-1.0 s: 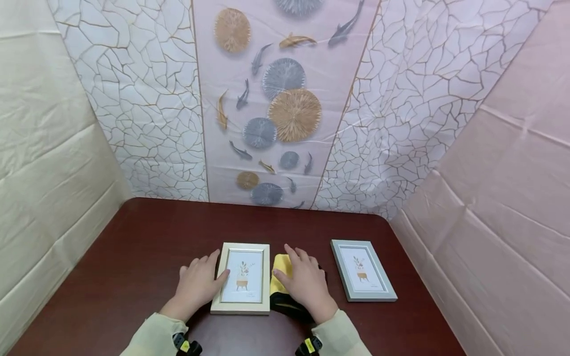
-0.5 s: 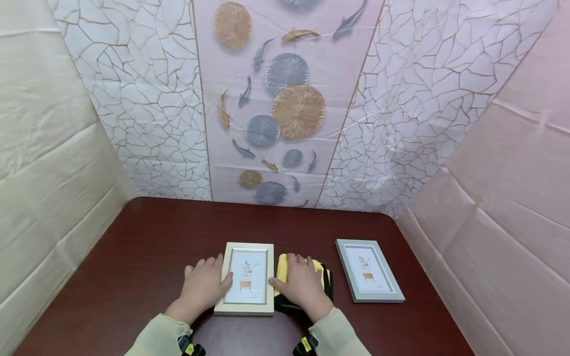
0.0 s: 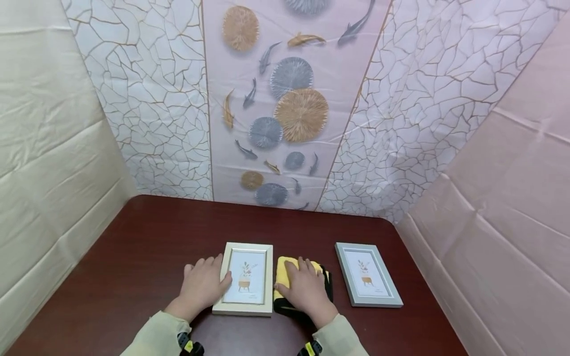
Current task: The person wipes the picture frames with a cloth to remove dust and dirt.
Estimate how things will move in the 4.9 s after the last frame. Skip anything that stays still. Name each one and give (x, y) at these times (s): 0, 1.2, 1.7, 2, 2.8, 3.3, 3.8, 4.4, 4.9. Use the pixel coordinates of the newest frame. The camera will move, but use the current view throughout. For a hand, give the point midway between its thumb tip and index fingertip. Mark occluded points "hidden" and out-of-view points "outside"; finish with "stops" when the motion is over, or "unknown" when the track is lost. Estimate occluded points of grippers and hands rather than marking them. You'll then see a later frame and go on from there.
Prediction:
yellow and black cleaning cloth: (302, 285) (294, 293) (293, 301) (293, 302) (290, 274) (289, 280) (291, 304) (287, 280) (287, 264)
right hand: (287, 272) (281, 278) (280, 290) (281, 289) (280, 263) (279, 268) (279, 290) (278, 267) (276, 254)

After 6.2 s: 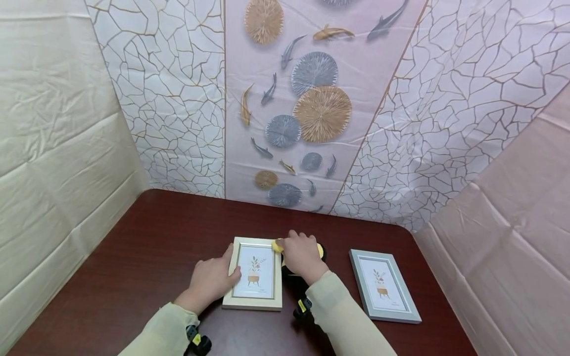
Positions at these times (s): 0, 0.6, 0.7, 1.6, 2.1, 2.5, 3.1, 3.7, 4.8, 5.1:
yellow and black cleaning cloth: (298, 257) (291, 248) (287, 246) (270, 241) (273, 242) (277, 241) (293, 246) (302, 248) (303, 271) (303, 279)
right hand: (286, 245) (276, 243) (272, 242) (253, 240) (255, 240) (262, 241) (276, 243) (286, 243) (290, 268) (289, 276)

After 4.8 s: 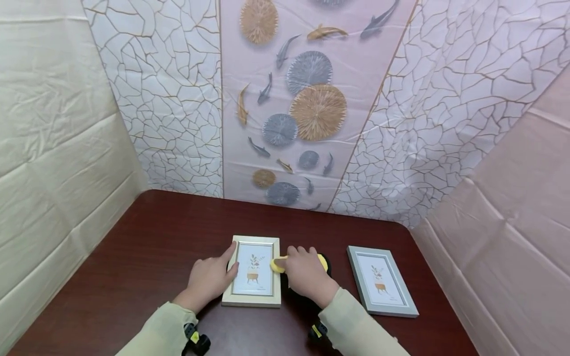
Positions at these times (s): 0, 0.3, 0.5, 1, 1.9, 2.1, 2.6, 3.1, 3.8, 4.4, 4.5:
yellow and black cleaning cloth: (301, 268) (301, 275) (302, 280) (302, 289) (296, 283) (294, 284) (295, 277) (294, 262) (292, 248) (293, 254) (292, 259)
right hand: (288, 265) (288, 273) (288, 279) (289, 291) (282, 287) (279, 288) (278, 281) (277, 261) (277, 247) (278, 253) (278, 257)

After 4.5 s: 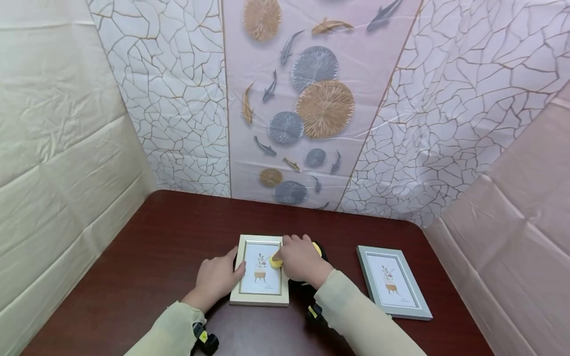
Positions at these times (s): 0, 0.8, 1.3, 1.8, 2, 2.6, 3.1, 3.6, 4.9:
yellow and black cleaning cloth: (299, 259) (300, 282) (297, 278) (295, 262) (295, 255) (294, 249) (292, 256) (290, 272) (285, 252)
right hand: (285, 257) (283, 289) (281, 281) (281, 263) (280, 257) (278, 249) (277, 255) (274, 277) (270, 255)

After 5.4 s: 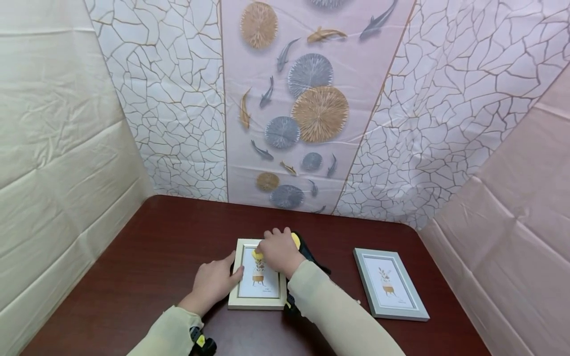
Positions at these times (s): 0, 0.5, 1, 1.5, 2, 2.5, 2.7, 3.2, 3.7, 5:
yellow and black cleaning cloth: (281, 249) (280, 257) (278, 277) (276, 274) (275, 253) (276, 252) (275, 257) (273, 276) (273, 277) (273, 253)
right hand: (266, 250) (264, 259) (263, 283) (261, 282) (262, 259) (262, 255) (260, 262) (258, 285) (256, 287) (258, 258)

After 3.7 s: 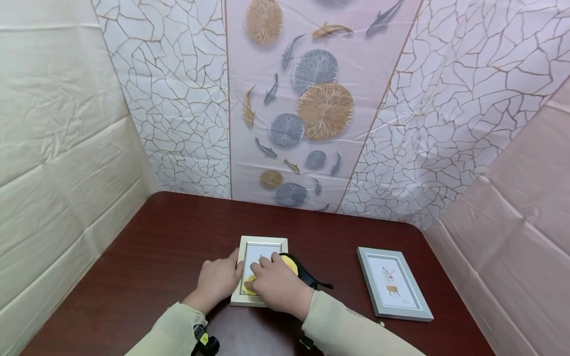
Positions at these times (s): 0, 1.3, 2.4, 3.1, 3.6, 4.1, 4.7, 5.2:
yellow and black cleaning cloth: (276, 275) (276, 251) (277, 251) (279, 269) (287, 278) (305, 287) (313, 292) (300, 291)
right hand: (259, 285) (261, 256) (261, 258) (265, 277) (272, 288) (290, 292) (296, 297) (281, 298)

